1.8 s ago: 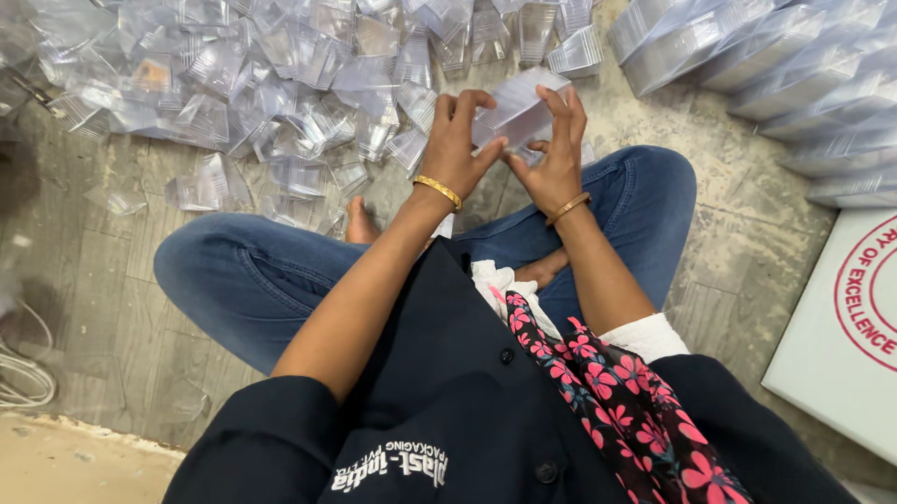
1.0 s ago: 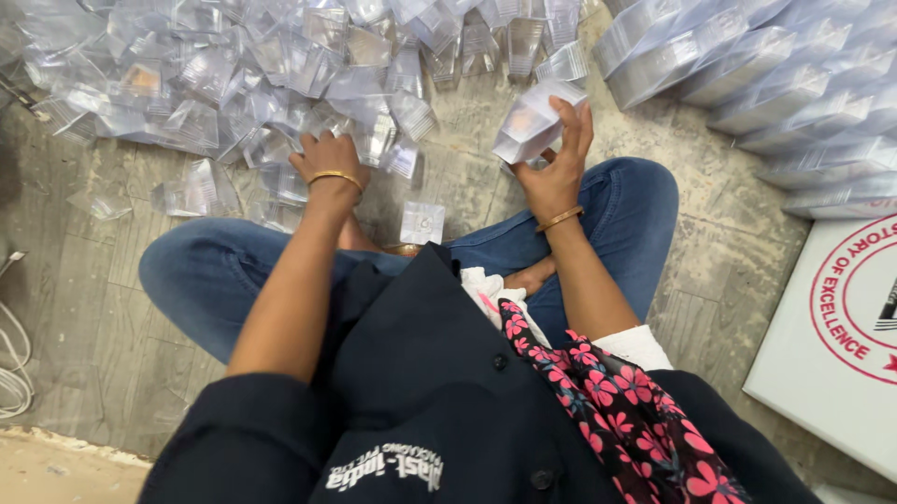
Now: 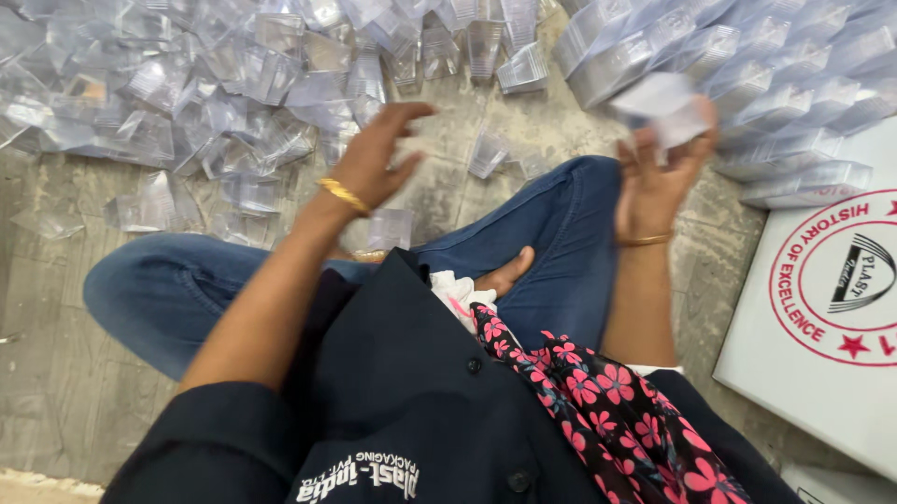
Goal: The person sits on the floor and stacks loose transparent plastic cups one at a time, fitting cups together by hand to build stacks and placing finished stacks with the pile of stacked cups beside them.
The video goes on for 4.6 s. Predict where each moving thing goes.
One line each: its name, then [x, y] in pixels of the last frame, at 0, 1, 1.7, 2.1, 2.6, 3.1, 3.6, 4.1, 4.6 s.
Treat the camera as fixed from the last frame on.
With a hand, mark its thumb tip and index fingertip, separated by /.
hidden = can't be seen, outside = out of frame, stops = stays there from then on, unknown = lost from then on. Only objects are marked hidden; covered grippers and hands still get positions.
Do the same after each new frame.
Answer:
stack of clear plastic cups: [662, 109] [680, 97] hidden hidden hidden hidden hidden hidden hidden
stack of clear plastic cups: hidden hidden hidden hidden hidden [434, 157] [432, 178] [396, 165] [400, 159]
clear plastic cup: hidden hidden hidden hidden hidden hidden hidden [524, 68] outside
left hand: [422, 161]/[430, 115] [367, 172]/[371, 134] [385, 149]/[391, 128] [381, 142]/[386, 120] [417, 151]/[421, 131] [437, 187]/[437, 120] [442, 178]/[447, 151] [415, 138]/[401, 141] [420, 135]/[408, 135]
right hand: [643, 136]/[700, 115] [657, 123]/[660, 125] [527, 9]/outside [522, 91]/[517, 57] [489, 192]/[490, 172] [470, 173]/[460, 151] [462, 188]/[447, 178] [559, 65]/[563, 58] [533, 149]/[545, 142]

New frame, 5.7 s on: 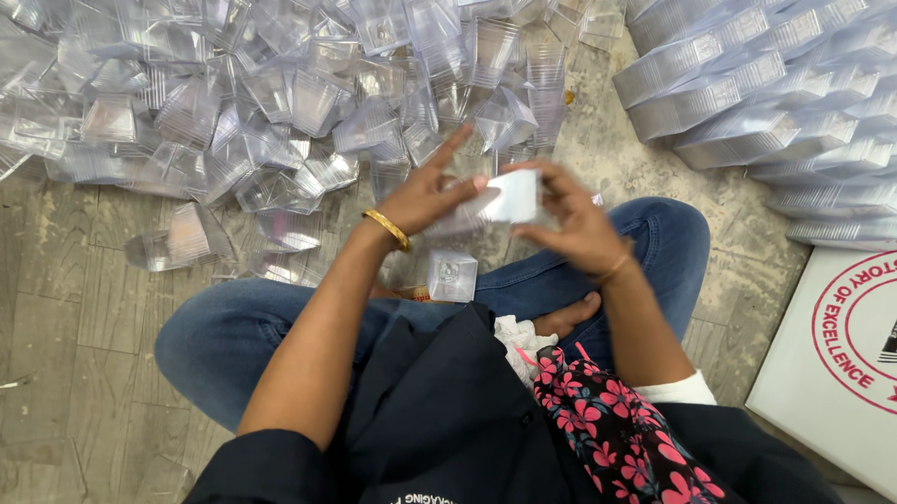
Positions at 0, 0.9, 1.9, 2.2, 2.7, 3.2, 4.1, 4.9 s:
stack of clear plastic cups: [462, 213] [470, 215] [441, 192] [469, 221] [438, 171] [445, 175] [466, 197] [803, 227]
short stack of clear plastic cups: [547, 109] [547, 109] [547, 109] [547, 109] [552, 115] [557, 164] stops
clear plastic cup: hidden hidden [542, 179] [498, 184] hidden hidden hidden hidden
left hand: [481, 186]/[466, 126] [484, 174]/[489, 153] [458, 151]/[451, 143] [488, 187]/[499, 150] [433, 121]/[451, 104] [436, 122]/[454, 105] [461, 143]/[490, 121] [418, 123]/[421, 100]
right hand: [513, 239]/[513, 174] [501, 175]/[497, 170] [537, 195]/[557, 157] [515, 196]/[501, 184] [560, 115]/[580, 76] [559, 190]/[565, 133] [533, 190]/[555, 110] [803, 213]/[847, 228]

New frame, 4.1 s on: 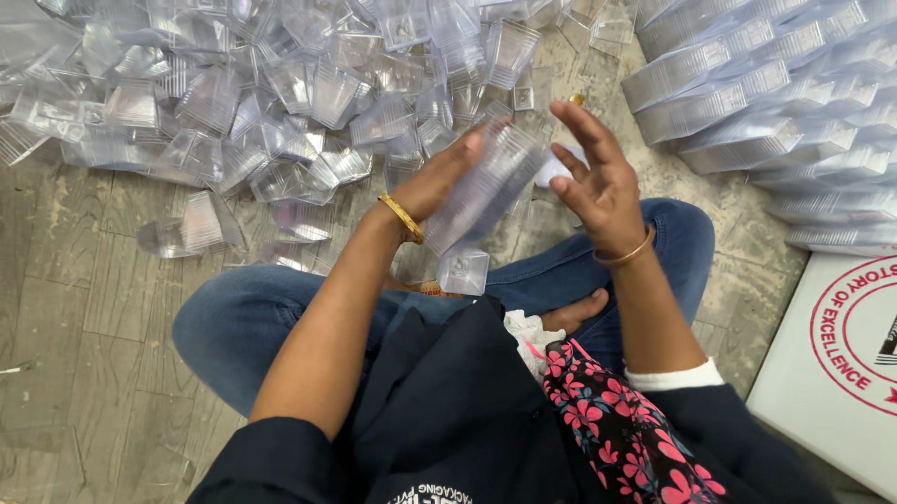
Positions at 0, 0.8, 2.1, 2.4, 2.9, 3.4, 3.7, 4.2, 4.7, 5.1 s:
stack of clear plastic cups: [484, 189] [801, 231] [797, 200] stops
stack of clear plastic cups: hidden hidden [448, 174] [459, 179] [460, 181] [471, 193] [425, 173] [452, 213] [403, 149] [414, 148]
left hand: [475, 140]/[502, 121] [431, 120]/[435, 98] [429, 148]/[440, 132] [472, 175]/[473, 142] [476, 177]/[464, 150] [480, 176]/[489, 137] [426, 145]/[418, 127] [471, 199]/[470, 163] [381, 111]/[375, 114] [393, 116]/[380, 114]
right hand: [544, 188]/[568, 110] [802, 219]/[843, 236] [474, 200]/[476, 168] [487, 213]/[487, 180] [533, 193]/[531, 165] [512, 206]/[501, 183] [508, 204]/[510, 193] [491, 180]/[490, 170] [484, 189]/[492, 153] [454, 157]/[452, 138]

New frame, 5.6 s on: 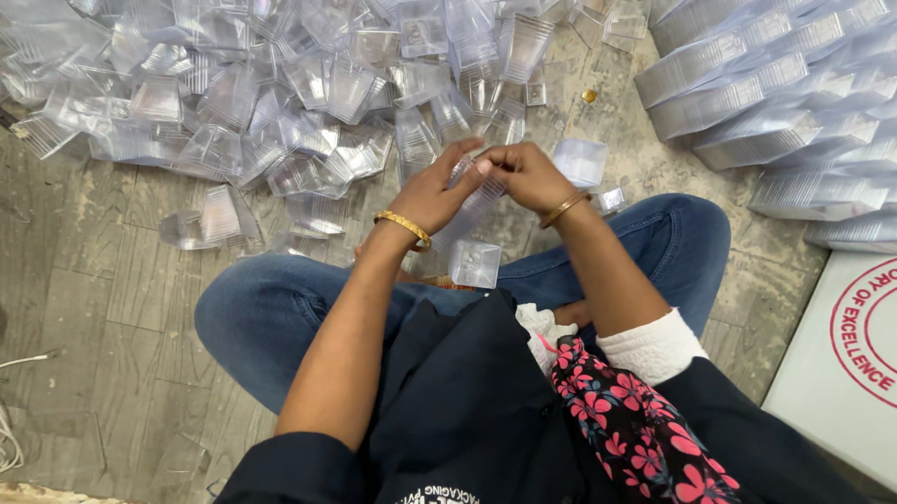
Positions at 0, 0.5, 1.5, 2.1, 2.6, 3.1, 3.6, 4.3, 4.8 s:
short stack of clear plastic cups: [580, 162] [580, 162] [580, 162] [580, 162] [580, 162] [573, 163] [568, 163] [581, 131] hidden
stack of clear plastic cups: [469, 200] [448, 187] [455, 193] [452, 200] [458, 181] [465, 185] [460, 183] [464, 191] [472, 149]
left hand: [485, 164]/[475, 134] [455, 135]/[453, 126] [467, 151]/[453, 147] [472, 152]/[460, 137] [436, 117]/[472, 128] [445, 123]/[484, 123] [449, 124]/[477, 130] [464, 140]/[488, 138] [433, 113]/[448, 71]
right hand: [479, 168]/[471, 170] [527, 93]/[521, 91] [525, 150]/[522, 143] [570, 79]/[568, 74] [510, 151]/[508, 144] [536, 141]/[516, 126] [572, 188]/[580, 135] [574, 172]/[586, 100] [488, 228]/[483, 155]

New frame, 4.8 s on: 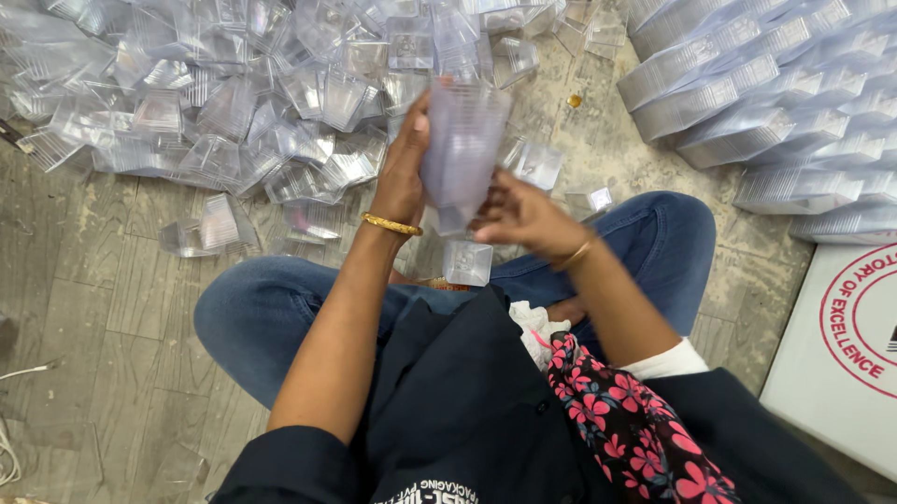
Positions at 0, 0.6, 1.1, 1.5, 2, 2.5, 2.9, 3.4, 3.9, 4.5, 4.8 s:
stack of clear plastic cups: [462, 154] [432, 153] [532, 181] [731, 212] hidden hidden hidden hidden hidden hidden hidden
stack of clear plastic cups: [534, 164] [534, 164] [534, 164] [534, 164] [534, 164] [538, 173] [526, 198] [421, 158] [431, 165] [437, 186] [454, 181]
clear plastic cup: hidden hidden hidden hidden hidden hidden hidden hidden hidden [535, 112] [477, 149]
left hand: [423, 119]/[438, 81] [381, 111]/[419, 80] [441, 138]/[473, 119] [432, 147]/[424, 120] [432, 154]/[434, 137] [449, 154]/[455, 139] [489, 175]/[484, 140] [418, 120]/[408, 108] [438, 127]/[421, 138] [452, 148]/[430, 144] [464, 158]/[460, 126]
right hand: [481, 230]/[474, 161] [441, 249]/[490, 144] [505, 254]/[573, 154] [793, 203]/[758, 191] [678, 159]/[705, 138] [544, 201]/[561, 155] [535, 228]/[540, 171] [527, 137]/[526, 115] [616, 53]/[621, 46] [548, 96]/[549, 89] [503, 148]/[491, 139]

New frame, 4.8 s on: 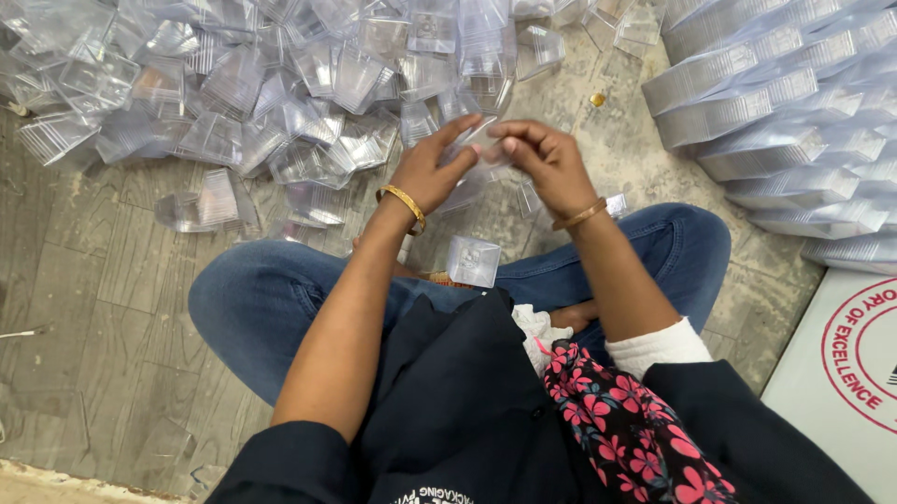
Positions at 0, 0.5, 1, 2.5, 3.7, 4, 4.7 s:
stack of clear plastic cups: [465, 175] [453, 187] [451, 167] [457, 185] [470, 214] [445, 201] [460, 224]
clear plastic cup: hidden hidden hidden hidden [506, 142] [495, 144] [509, 171]
left hand: [477, 150]/[476, 116] [475, 163]/[480, 127] [454, 154]/[461, 119] [457, 137]/[448, 133] [486, 176]/[484, 159] [460, 148]/[452, 150] [489, 185]/[483, 164]
right hand: [518, 142]/[506, 132] [520, 153]/[514, 148] [501, 155]/[505, 148] [530, 31]/outside [514, 186]/[508, 179] [497, 157]/[508, 124] [509, 189]/[501, 182]

